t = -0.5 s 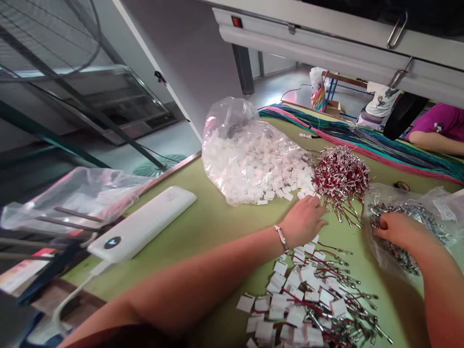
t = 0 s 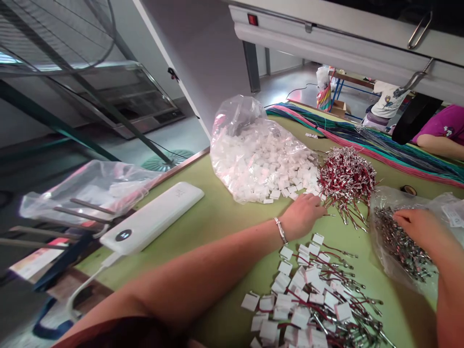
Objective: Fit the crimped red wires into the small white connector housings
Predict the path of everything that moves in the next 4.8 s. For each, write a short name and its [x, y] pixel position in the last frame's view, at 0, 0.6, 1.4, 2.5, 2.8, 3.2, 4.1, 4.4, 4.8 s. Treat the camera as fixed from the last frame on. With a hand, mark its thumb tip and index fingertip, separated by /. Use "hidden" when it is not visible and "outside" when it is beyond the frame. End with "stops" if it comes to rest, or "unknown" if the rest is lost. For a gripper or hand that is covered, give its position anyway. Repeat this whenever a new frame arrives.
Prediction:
crimped red wire: hidden [326, 204] [332, 216] [335, 253] [339, 245] stops
crimped red wire: hidden hidden hidden hidden [349, 211] [339, 209] [328, 211] [330, 216] [327, 227]
small metal terminal: hidden [343, 214] [338, 217] [347, 234] [350, 240] stops
small metal terminal: hidden hidden hidden hidden hidden hidden hidden [334, 217] [330, 229]
left hand: [322, 216]/[325, 217] [324, 212]/[324, 215] [326, 216]/[327, 222] [336, 249]/[318, 256] [328, 224]/[320, 231] [333, 215]/[344, 199] [327, 211]/[323, 221] [330, 216]/[325, 224] [323, 226]/[328, 230]

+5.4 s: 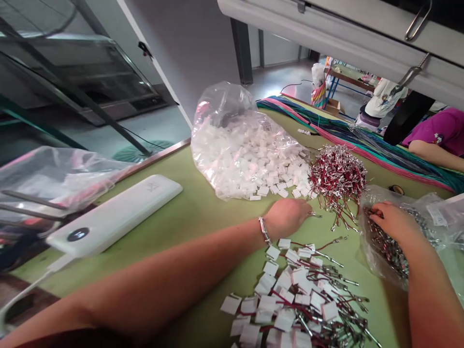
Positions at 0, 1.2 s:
crimped red wire: [315, 215] [321, 229]
left hand: [311, 213]/[308, 217] [310, 232]/[312, 233]
right hand: [373, 214]/[373, 215] [325, 228]/[324, 237]

